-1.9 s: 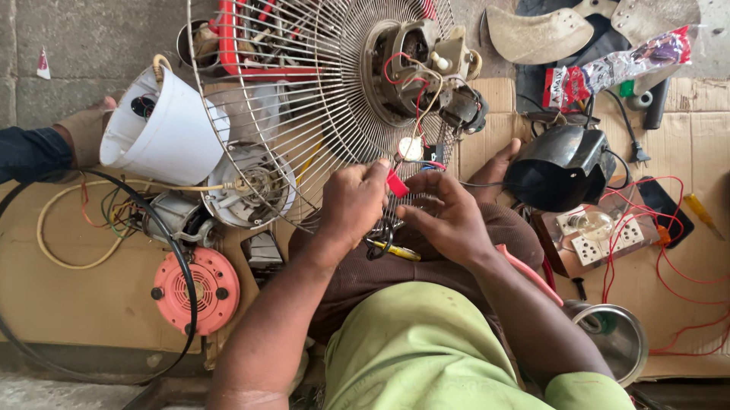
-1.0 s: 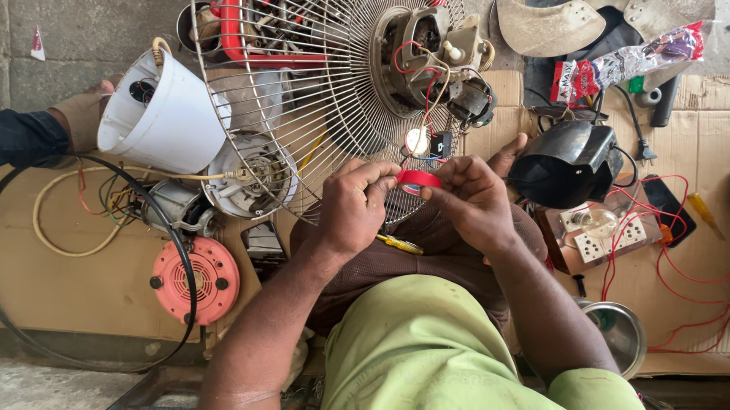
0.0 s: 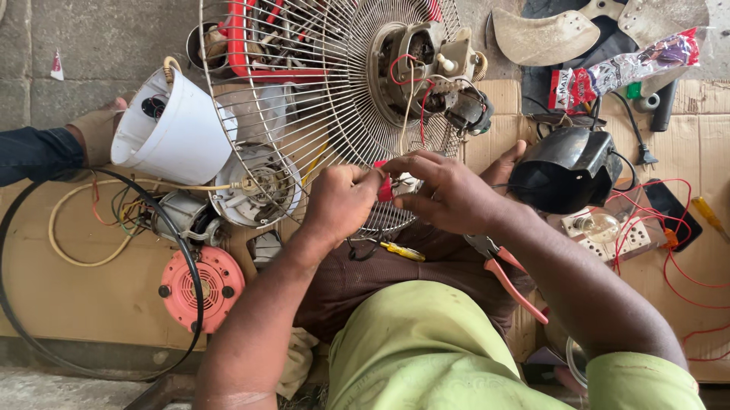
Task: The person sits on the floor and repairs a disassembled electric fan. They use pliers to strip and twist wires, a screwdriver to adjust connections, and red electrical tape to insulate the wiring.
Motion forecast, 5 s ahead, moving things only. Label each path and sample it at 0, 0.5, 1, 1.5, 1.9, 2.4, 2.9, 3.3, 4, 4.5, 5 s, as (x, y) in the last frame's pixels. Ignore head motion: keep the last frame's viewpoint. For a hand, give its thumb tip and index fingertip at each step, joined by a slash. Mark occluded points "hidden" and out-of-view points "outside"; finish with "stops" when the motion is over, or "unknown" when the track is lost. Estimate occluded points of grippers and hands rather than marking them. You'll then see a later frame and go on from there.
red electrical tape roll: (383, 183) (392, 188) (396, 186) (405, 198) (412, 204) (388, 170) (414, 194) (431, 212) (402, 175) (424, 201) (401, 187)
red and black fan wire bundle: (394, 178) (392, 174) (399, 174) (409, 178) (419, 180) (420, 182) (424, 184) (439, 188) (423, 190) (440, 183) (434, 182)
left hand: (382, 170)/(375, 194) (386, 178)/(379, 187) (389, 176)/(391, 169) (391, 177)/(402, 173) (401, 192)/(411, 176) (377, 170)/(379, 155) (405, 174)/(398, 153) (412, 200)/(430, 181) (388, 167)/(386, 162) (403, 203)/(438, 185) (396, 180)/(403, 171)
right hand: (396, 205)/(383, 165) (407, 202)/(391, 168) (410, 194)/(397, 169) (421, 188)/(416, 176) (423, 186)/(418, 173) (429, 188)/(419, 175) (439, 194)/(426, 180) (445, 186)/(432, 184) (441, 197)/(419, 182) (447, 183)/(436, 176) (455, 186)/(436, 177)

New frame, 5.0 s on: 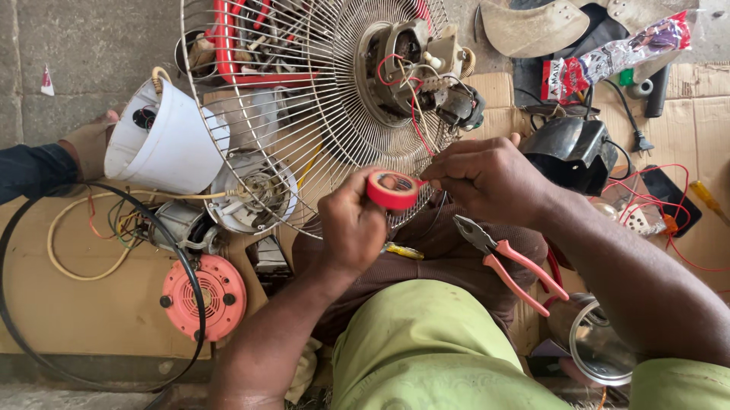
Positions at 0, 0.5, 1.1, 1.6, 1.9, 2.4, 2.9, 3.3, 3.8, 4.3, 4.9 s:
red electrical tape roll: (392, 189) (412, 211) (409, 211) (400, 193) (414, 211) (388, 202) (398, 200) (420, 222) (409, 205) (418, 230) (435, 227)
red and black fan wire bundle: (424, 182) (410, 195) (427, 191) (422, 199) (419, 190) (418, 195) (415, 194) (421, 193) (416, 204) (419, 206) (425, 193)
left hand: (386, 182)/(393, 172) (387, 180)/(378, 173) (402, 199)/(407, 184) (395, 195)/(398, 192) (398, 199)/(396, 176) (385, 199)/(393, 187) (382, 189)/(371, 172) (403, 214)/(408, 194) (392, 213)/(384, 207) (421, 205)/(418, 204) (424, 197)/(422, 198)
right hand: (446, 185)/(426, 177) (438, 200)/(417, 190) (445, 192)/(427, 186) (438, 207)/(418, 191) (440, 197)/(421, 188) (441, 194)/(423, 188) (433, 203)/(414, 192) (433, 197)/(417, 187) (436, 203)/(420, 194) (431, 202)/(421, 190) (428, 215)/(422, 200)

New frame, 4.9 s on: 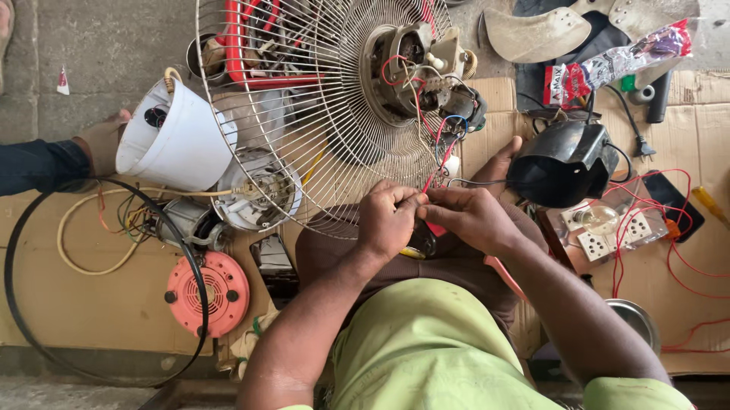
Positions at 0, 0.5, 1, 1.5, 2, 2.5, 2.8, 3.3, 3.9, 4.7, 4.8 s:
red electrical tape roll: (435, 225) (441, 221) (516, 225) (604, 229) (569, 281) hidden hidden hidden hidden hidden hidden
red and black fan wire bundle: (424, 191) (429, 190) (430, 177) (454, 190) (459, 204) (452, 204) (445, 203) (444, 202) (445, 206) (434, 209) (431, 209)
left hand: (424, 195)/(422, 197) (423, 197)/(428, 193) (438, 180)/(441, 184) (456, 196)/(459, 203) (458, 209)/(462, 214) (453, 210)/(457, 214) (446, 210)/(451, 213) (447, 216)/(454, 219) (447, 222)/(456, 222) (443, 226)/(432, 223) (437, 223)/(430, 224)
right hand: (427, 213)/(422, 199) (426, 206)/(427, 199) (445, 232)/(433, 231) (648, 224)/(620, 217) (574, 288)/(576, 267) (547, 266)/(550, 254) (597, 246)/(595, 239) (441, 205)/(445, 210) (444, 206)/(442, 212) (432, 201)/(438, 209) (430, 204)/(435, 211)

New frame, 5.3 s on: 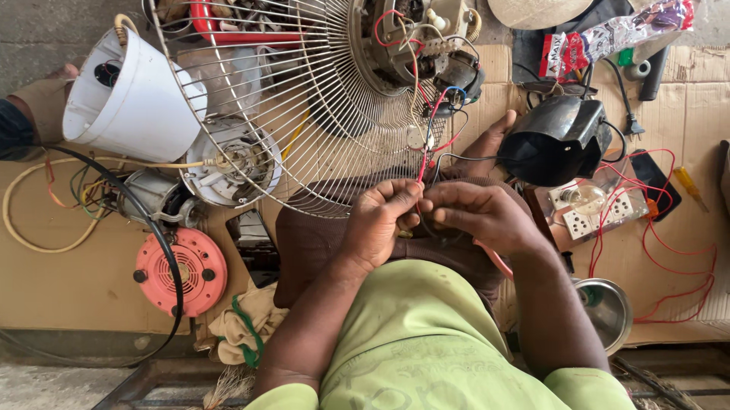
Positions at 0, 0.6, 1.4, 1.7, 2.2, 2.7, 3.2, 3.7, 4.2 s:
pink-handled pliers: (486, 249) (486, 249) (486, 249) (486, 249) (489, 220) (585, 211) (493, 208) (477, 210) (470, 214)
red and black fan wire bundle: (420, 186) (427, 193) (409, 193) (383, 168) (418, 150) (413, 158) stops
left hand: (412, 189)/(416, 186) (413, 227)/(412, 197) (374, 192)/(376, 181) (351, 173)/(352, 158) (430, 174)/(434, 174) (442, 185)/(444, 181) (443, 185)/(444, 181) (438, 182)/(443, 176) (441, 178)/(443, 175)
right hand: (440, 211)/(427, 200) (470, 184)/(455, 180) (454, 215)/(450, 211) (421, 244)/(419, 234) (491, 272)/(529, 235) (562, 269)/(560, 226) (484, 249)/(474, 238) (470, 259)/(465, 235) (461, 259)/(458, 236)

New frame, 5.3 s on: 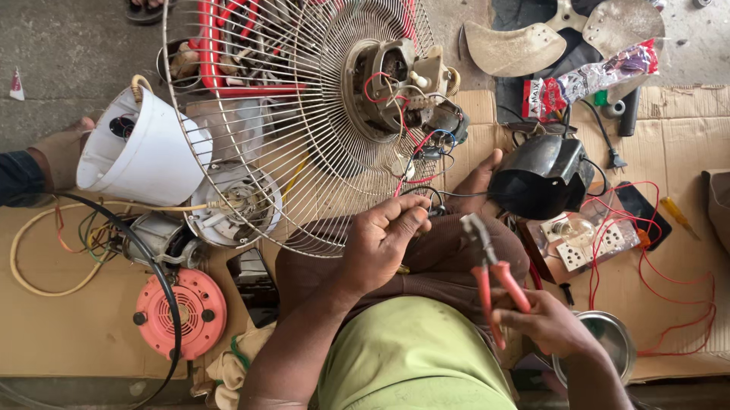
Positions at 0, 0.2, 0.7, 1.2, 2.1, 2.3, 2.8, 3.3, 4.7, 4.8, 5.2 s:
pink-handled pliers: (489, 263) (471, 270) (487, 261) stops
yellow-handled screwdriver: (393, 256) (393, 256) (393, 256) (393, 256) (393, 256) (393, 256) (381, 258) (471, 237) (454, 139) (453, 140) (447, 157)
red and black fan wire bundle: (400, 190) (398, 189) (410, 193) (416, 190) (408, 185) (402, 187) (338, 187) (406, 200) stops
left hand: (422, 213)/(428, 201) (429, 218)/(430, 206) (445, 228)/(451, 219) (448, 220)/(458, 215) (440, 214)/(440, 207) (391, 191)/(392, 182) (303, 166)/(304, 152) (325, 163)/(311, 140) (445, 97)/(432, 92) stops
right hand: (495, 315)/(491, 303) (500, 309)/(507, 295) (460, 236)/(463, 215) (475, 218)/(481, 215) (471, 210)/(465, 216) (435, 252)/(430, 253) (384, 263)/(383, 259) (478, 251)/(468, 234) (449, 160)/(459, 149) (443, 161)/(457, 150) (457, 153)/(447, 147)

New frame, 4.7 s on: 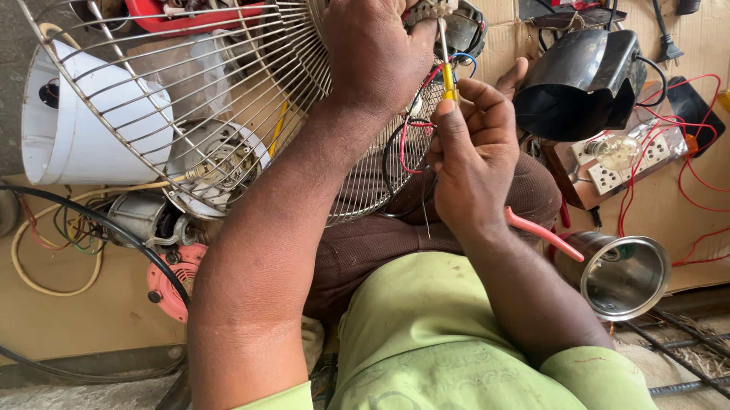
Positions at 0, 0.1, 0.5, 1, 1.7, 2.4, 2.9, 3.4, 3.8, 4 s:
yellow-handled screwdriver: (448, 87) (446, 88) (440, 113) (434, 111) (437, 112) (436, 111) (438, 119) (514, 29) (490, 20) (464, 56)
left hand: (437, 13)/(418, 9) (439, 11)/(420, 7) (443, 12)/(421, 5) (428, 7)/(412, 2) outside/(418, 2) outside/(421, 2) outside (423, 20)/(427, 9) (427, 50)/(427, 47) (424, 38)/(423, 33)
right hand: (448, 104)/(461, 86) (440, 106)/(458, 87) (459, 93)/(444, 86) (455, 74)/(420, 94) (458, 83)/(427, 93) (444, 93)/(424, 98) (438, 96)/(433, 102) (456, 49)/(476, 14) (444, 38)/(447, 29) (432, 75)/(432, 72)

